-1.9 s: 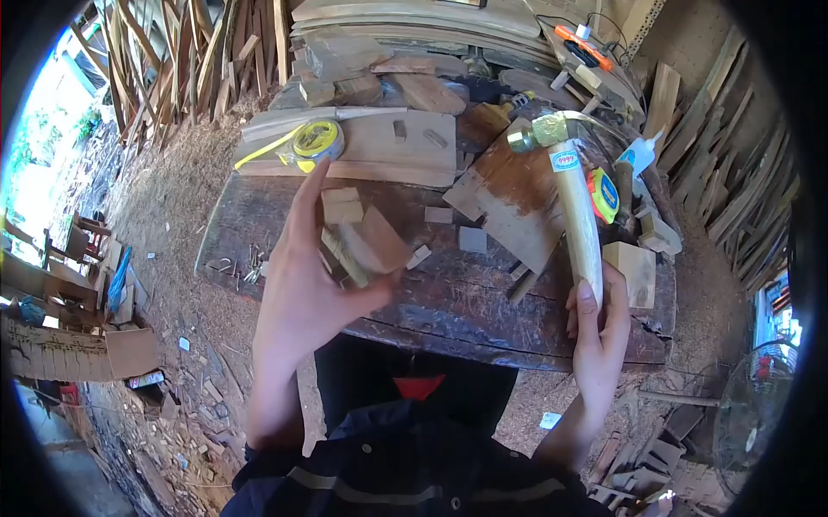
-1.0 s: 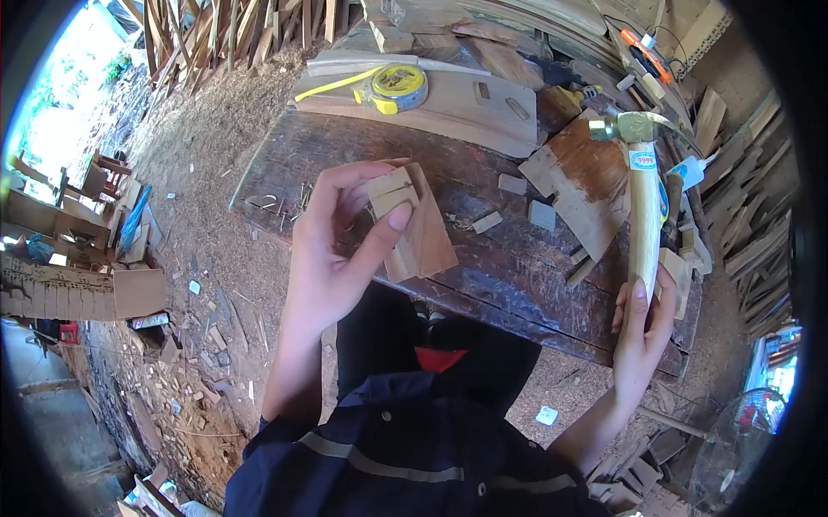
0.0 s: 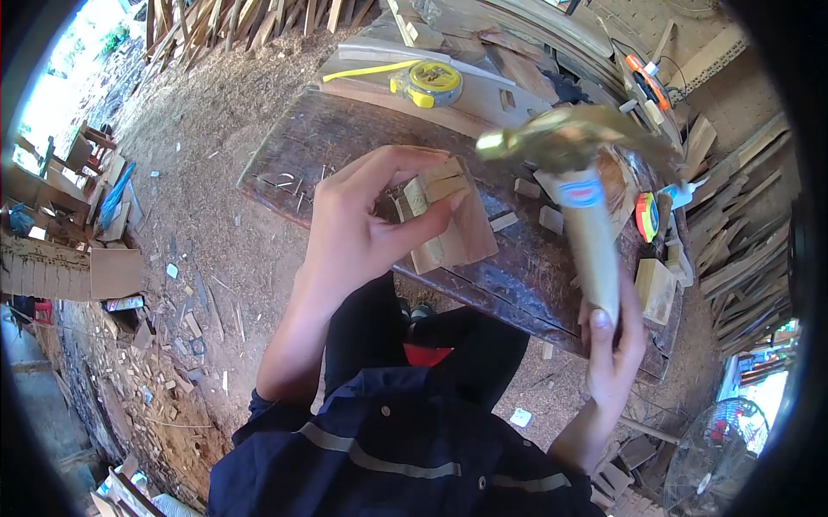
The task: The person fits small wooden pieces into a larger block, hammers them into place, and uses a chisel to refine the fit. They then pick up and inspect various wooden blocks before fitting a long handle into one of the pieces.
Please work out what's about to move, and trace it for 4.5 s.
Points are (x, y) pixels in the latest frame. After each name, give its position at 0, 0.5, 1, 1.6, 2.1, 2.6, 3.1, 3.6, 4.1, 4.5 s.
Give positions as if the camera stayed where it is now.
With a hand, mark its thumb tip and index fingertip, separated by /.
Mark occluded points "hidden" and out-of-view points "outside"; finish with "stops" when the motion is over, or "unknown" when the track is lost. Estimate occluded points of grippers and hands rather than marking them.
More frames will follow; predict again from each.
claw hammer with wooden handle: (589, 222) (670, 192) (677, 195) (577, 212) (703, 287) (607, 284) (588, 261) (561, 229) (547, 234) (549, 233)
small rectangular wood piece: (448, 189) (442, 190) (440, 187) (438, 187) (435, 187) (446, 183) (445, 194) (446, 199) (438, 201) (433, 203)
left hand: (445, 204)/(436, 160) (439, 202)/(433, 159) (439, 200)/(428, 158) (430, 194)/(425, 154) (437, 199)/(424, 156) (455, 212)/(444, 149) (429, 155)/(470, 170) (422, 158)/(463, 167) (405, 139)/(471, 173) (410, 138)/(465, 182)
right hand: (598, 308)/(608, 267) (653, 296)/(664, 253) (658, 294)/(673, 248) (614, 296)/(627, 248) (685, 331)/(680, 267) (599, 306)/(599, 261) (577, 284)/(583, 242) (551, 265)/(574, 211) (541, 269)/(558, 220) (544, 273)/(561, 217)

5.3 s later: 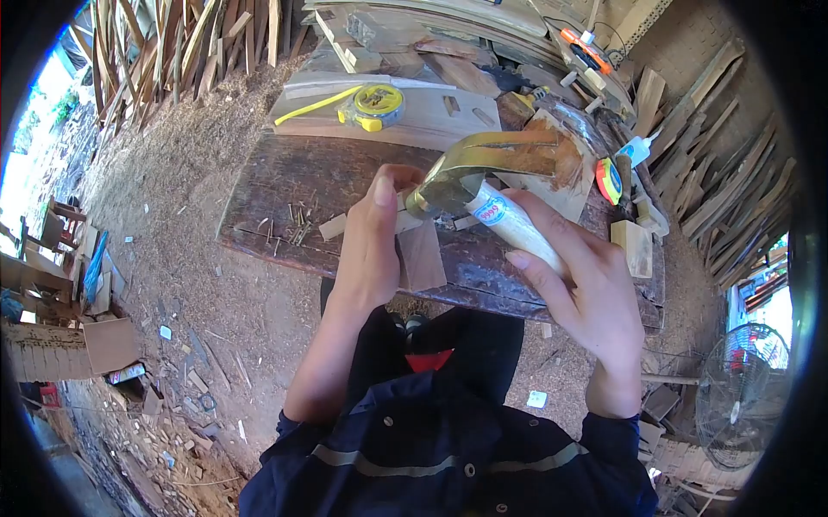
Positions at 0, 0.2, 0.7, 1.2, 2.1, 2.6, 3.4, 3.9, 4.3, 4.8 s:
claw hammer with wooden handle: (505, 218) (504, 217) (504, 218) (502, 217) (580, 188) (647, 182) (539, 207) (546, 205) (511, 214) (513, 217)
left hand: (372, 177)/(423, 180) (380, 178)/(423, 184) (378, 183)/(425, 187) (383, 185)/(421, 185) (391, 191)/(419, 193) (385, 191)/(416, 193) stops
right hand: (515, 261)/(515, 195) (514, 261)/(514, 196) (517, 259)/(518, 197) (515, 261)/(516, 199) (566, 228)/(582, 160) (613, 219)/(634, 160) (544, 241)/(551, 174) (546, 239)/(567, 165) (528, 250)/(530, 193) (518, 252)/(525, 194)

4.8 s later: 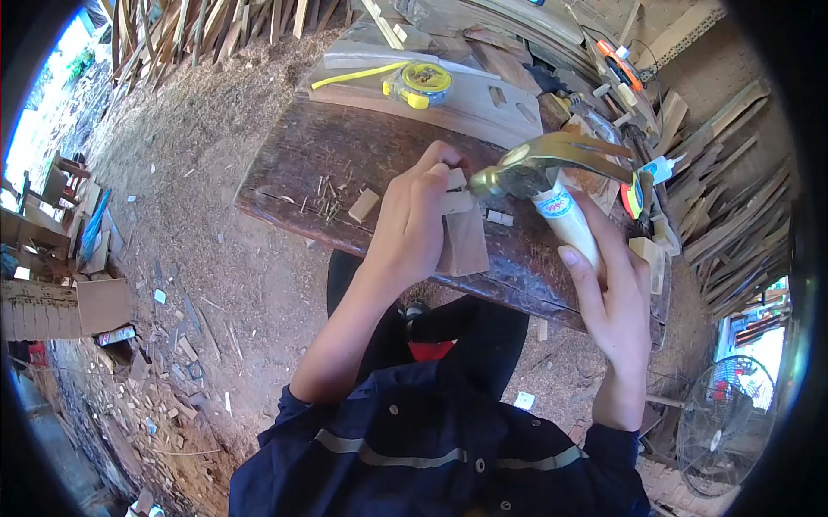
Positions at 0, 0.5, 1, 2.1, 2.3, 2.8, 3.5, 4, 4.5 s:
claw hammer with wooden handle: (563, 216) (576, 236) (565, 240) (583, 244) (592, 252) stops
small rectangular wood piece: (455, 180) (447, 178) (434, 181) (396, 170) (411, 205) (541, 310) (529, 322) (528, 312) (536, 309)
small rectangular wood piece: (457, 203) (446, 201) (440, 203) (410, 189) (432, 227) (562, 323) (552, 326) (574, 310) (589, 302)
left hand: (434, 168)/(462, 175) (446, 164)/(472, 170) (453, 157)/(478, 180) (403, 137)/(454, 172) (455, 189)/(474, 190) (583, 321)/(581, 280) (560, 328)/(556, 297) (551, 320)/(555, 291) (554, 328)/(555, 303)
right hand: (562, 251)/(575, 195) (579, 264)/(592, 227) (575, 266)/(584, 241) (570, 253)/(589, 221) (563, 281)/(576, 247) (563, 335)/(564, 314) (568, 340)/(575, 320) (595, 321)/(598, 297) (619, 316)/(619, 295)

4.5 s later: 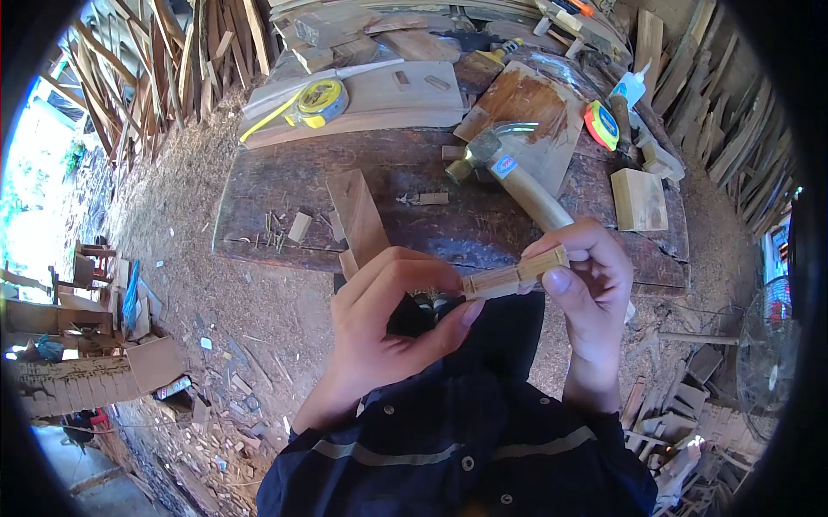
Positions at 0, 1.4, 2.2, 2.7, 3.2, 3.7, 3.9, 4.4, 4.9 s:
large notched wooden block: (357, 220) (357, 220) (357, 220) (358, 225) (387, 225) (418, 252) (422, 249) (413, 230) (398, 215)
small rectangular wood piece: (490, 283) (508, 287) (431, 158) (386, 154) stops
small rectangular wood piece: (542, 264) (558, 271) (464, 136) (444, 142) (426, 148) stops
left hand: (464, 306)/(447, 280) (470, 311)/(451, 274) (347, 284)/(325, 260) (384, 269)/(304, 182) (403, 267)/(345, 178) (423, 293)/(388, 193) (423, 293)/(390, 194) (423, 271)/(384, 179) (417, 252)/(397, 173)
right hand: (539, 279)/(538, 252) (509, 299)/(513, 263) (421, 151)/(434, 105) (347, 195)/(366, 187) (381, 185)/(409, 187) (424, 224)/(442, 221) (450, 222)/(463, 207) (511, 198)/(531, 170) (566, 208)/(527, 210)

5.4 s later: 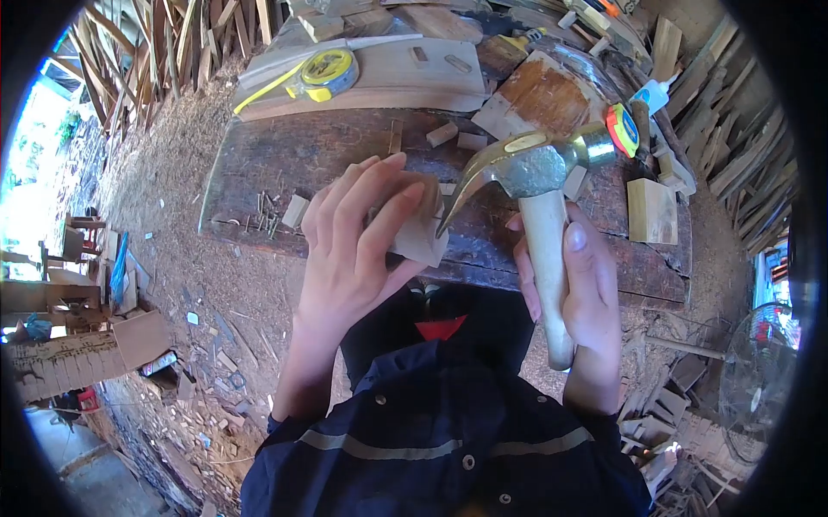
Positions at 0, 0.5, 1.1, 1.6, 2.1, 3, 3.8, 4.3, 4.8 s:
claw hammer with wooden handle: (545, 233) (533, 259) (541, 271) (556, 276) (553, 281) (531, 294) (509, 310) (503, 317) (497, 321)
large notched wooden block: (409, 220) (405, 225) (414, 224) (426, 224) (425, 221) (436, 172) (392, 224) (375, 251) (374, 267)
left hand: (437, 256)/(411, 188) (428, 262)/(411, 201) (427, 269)/(428, 202) (426, 264)/(438, 200) (437, 281)/(447, 198) (421, 238)/(366, 155) (410, 261)/(335, 172) (419, 275)/(321, 195) (412, 317)/(335, 213)
right hand: (577, 219)/(517, 224) (520, 272)/(507, 241) (520, 280)/(512, 243) (534, 305)/(528, 241) (535, 296)/(520, 241) (527, 320)/(490, 257) (491, 350)/(478, 273) (483, 361)/(473, 284) (484, 365)/(468, 294)

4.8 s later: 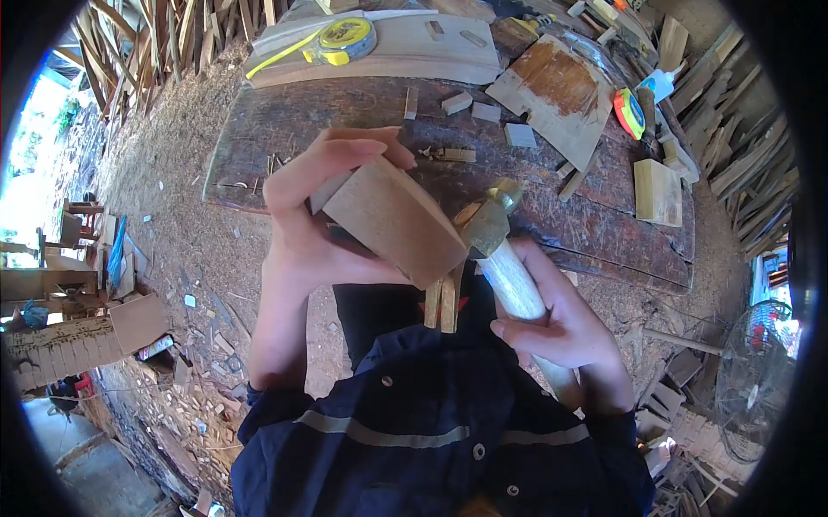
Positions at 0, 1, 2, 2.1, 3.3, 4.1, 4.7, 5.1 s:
claw hammer with wooden handle: (514, 284) (577, 291) (618, 351) (620, 350) (619, 350) (618, 357) (606, 346) (601, 347)
large notched wooden block: (392, 220) (537, 187) (668, 300) (667, 300) (673, 297) (692, 313) (674, 304) (678, 312)
left hand: (431, 271)/(368, 143) (522, 218)/(522, 112) (657, 300)/(678, 264) (656, 303)/(677, 266) (661, 307)/(676, 263) (676, 318)/(699, 289) (666, 305)/(681, 278) (677, 316)/(689, 289)
right hand: (501, 329)/(484, 255) (552, 310)/(576, 256) (615, 344)/(628, 336) (618, 344)/(629, 335) (608, 338)/(612, 335) (607, 337)/(612, 333) (597, 332)/(599, 327) (594, 334)/(597, 329)

